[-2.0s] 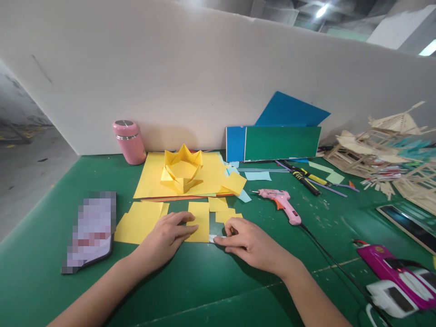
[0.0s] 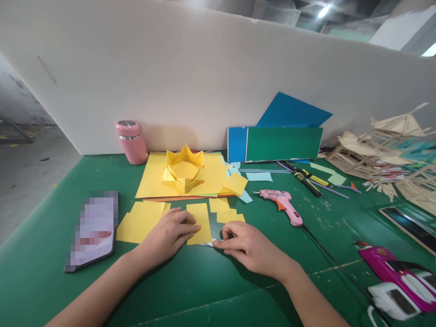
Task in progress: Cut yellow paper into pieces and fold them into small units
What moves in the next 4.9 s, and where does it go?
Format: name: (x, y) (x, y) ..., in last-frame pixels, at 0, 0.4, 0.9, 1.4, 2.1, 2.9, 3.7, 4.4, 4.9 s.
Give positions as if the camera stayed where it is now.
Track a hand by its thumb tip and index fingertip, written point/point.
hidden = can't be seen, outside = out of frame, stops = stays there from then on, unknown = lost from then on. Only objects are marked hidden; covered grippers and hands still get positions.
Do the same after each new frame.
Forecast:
yellow utility knife: (214, 243) (208, 244) (206, 246) (204, 265) (229, 269) stops
yellow paper piece: (199, 223) (199, 223) (199, 224) (198, 224) (200, 230) (212, 216) (200, 216) (210, 213) (191, 205)
small yellow paper strip: hidden hidden hidden hidden hidden hidden (209, 225) (234, 214) (234, 216)
left hand: (193, 229)/(202, 231) (192, 228)/(202, 232) (192, 229)/(201, 232) (191, 226)/(200, 228) (194, 241)/(203, 239) (171, 207)/(180, 207) (190, 223)/(185, 219) (206, 224)/(209, 204) (185, 211)/(192, 193)
right hand: (221, 247)/(211, 248) (218, 249)/(208, 249) (216, 250)/(206, 250) (213, 267)/(203, 264) (219, 239)/(206, 237) (231, 218)/(221, 216) (222, 237)/(213, 240) (242, 209)/(238, 214) (243, 208)/(231, 196)

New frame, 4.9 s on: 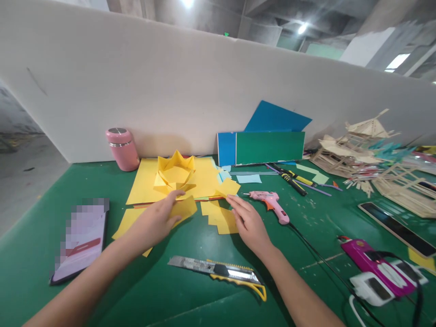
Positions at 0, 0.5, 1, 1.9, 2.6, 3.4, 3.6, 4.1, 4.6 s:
yellow paper piece: (183, 210) (157, 218) (148, 222) stops
yellow paper piece: (228, 188) (226, 191) (218, 192) (217, 194) (196, 228) (203, 223) stops
left hand: (177, 215)/(183, 198) (164, 223)/(170, 210) (220, 200)/(210, 197) (207, 185)/(206, 186) (207, 257)/(190, 210) (198, 231)/(182, 204) (203, 238)/(189, 211) (206, 245)/(196, 217) (206, 245)/(198, 217)
right hand: (234, 210)/(222, 199) (237, 209)/(228, 206) (235, 214)/(225, 218) (236, 214)/(229, 215) (214, 231)/(210, 230) (206, 238)/(212, 245) (206, 238)/(216, 247) stops

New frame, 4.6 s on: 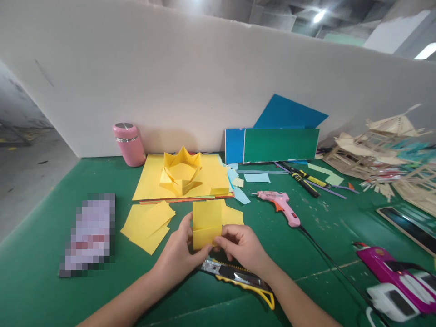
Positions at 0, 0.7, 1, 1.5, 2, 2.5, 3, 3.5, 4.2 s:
yellow utility knife: (228, 272) (228, 272) (228, 272) (228, 272) (223, 270) (232, 221) (222, 233) (214, 237) (213, 241)
yellow paper piece: (207, 225) (212, 220) (216, 220) (205, 211) (198, 210) (195, 218) (194, 220) (194, 222) (195, 224)
left hand: (211, 245)/(203, 215) (205, 240)/(200, 215) (205, 238)/(201, 212) (197, 232)/(192, 207) (190, 225)/(192, 214) (189, 227)/(189, 230) (185, 231)/(197, 229) (186, 229)/(200, 232) (193, 232)/(200, 236)
right hand: (211, 237)/(220, 248) (210, 246)/(212, 245) (214, 246)/(212, 244) (220, 238)/(224, 238) (225, 286)/(209, 266) (240, 230)/(226, 216) (239, 240)/(215, 228) (226, 240)/(212, 237) (226, 247)/(213, 244)

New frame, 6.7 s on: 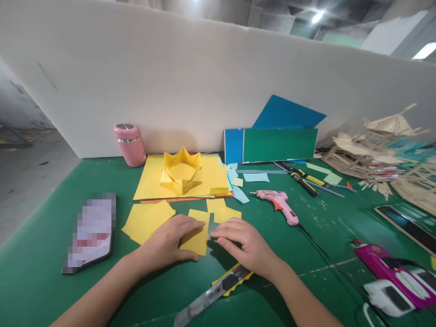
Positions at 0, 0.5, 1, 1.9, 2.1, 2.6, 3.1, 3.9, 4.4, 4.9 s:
yellow paper piece: (197, 232) (198, 228) (190, 220) (210, 226) (175, 210) (154, 204) (145, 218) stops
yellow paper piece: (219, 190) (219, 190) (219, 190) (219, 190) (219, 190) (219, 190) (219, 190) (208, 193) (206, 221) (204, 224)
small yellow paper strip: hidden hidden hidden (206, 240) (227, 212) (225, 216) (222, 214) hidden hidden hidden
left hand: (196, 258)/(206, 226) (196, 251)/(212, 236) (192, 219)/(188, 211) (211, 245)/(209, 224) (178, 210)/(174, 210) (154, 211)/(154, 203) (178, 219)/(179, 208) (203, 218)/(213, 210) (202, 240)/(211, 244) (203, 239)/(209, 245)
right hand: (218, 238)/(208, 241) (216, 246)/(200, 233) (220, 236)/(207, 224) (219, 236)/(224, 245) (237, 216)/(241, 227) (235, 214)/(236, 221) (226, 225)/(217, 226) (232, 217)/(222, 214) (216, 239)/(219, 242) (220, 240)/(213, 241)

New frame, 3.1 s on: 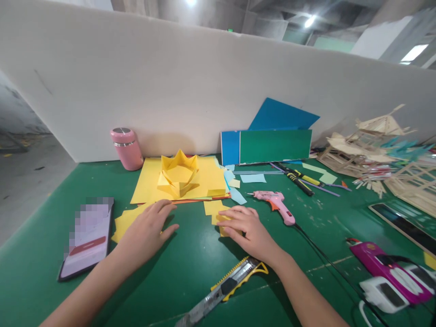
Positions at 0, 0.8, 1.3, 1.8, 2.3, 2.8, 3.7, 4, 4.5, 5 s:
yellow utility knife: (223, 288) (223, 288) (223, 288) (223, 288) (223, 288) (223, 288) (223, 288) (223, 288) (223, 288) (227, 296)
yellow paper piece: (216, 193) (205, 195) (203, 224) (201, 226) (201, 226) (200, 226) (202, 228) (202, 228) (202, 227) (194, 222)
left hand: (175, 223)/(176, 211) (200, 220)/(210, 213) (199, 243)/(208, 246) (200, 242)/(206, 247) (198, 241)/(205, 247) (196, 242)/(204, 246) (197, 246)/(205, 255) (186, 255)/(200, 264) (198, 245)/(205, 237) (187, 238)/(196, 230)
right hand: (223, 227)/(215, 228) (229, 219)/(219, 216) (213, 241)/(217, 245) (217, 242)/(211, 244) (216, 245)/(208, 245) (217, 248)/(206, 246) (222, 247)/(218, 257) (223, 247)/(220, 256) (216, 260)/(217, 255) (227, 324)/(212, 282)

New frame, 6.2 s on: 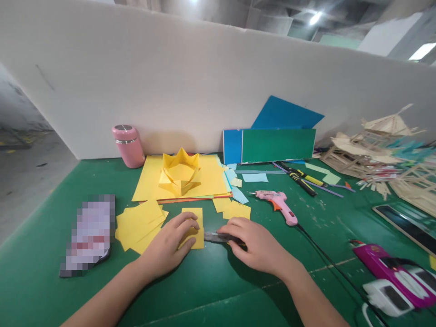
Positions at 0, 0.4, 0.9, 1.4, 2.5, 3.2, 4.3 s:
yellow utility knife: (223, 238) (215, 239) (210, 242) (209, 243) (206, 248) (204, 249) (200, 252)
left hand: (191, 235)/(198, 234) (194, 234)/(198, 232) (190, 230)/(194, 235) (189, 229)/(193, 236) (188, 230)/(192, 236) (184, 233)/(194, 242) (179, 232)/(191, 243)
right hand: (233, 241)/(219, 238) (225, 244)/(212, 234) (223, 249)/(207, 243) (224, 250)/(208, 245) (221, 259)/(205, 251) (220, 257)/(205, 249) (215, 261)/(201, 252)

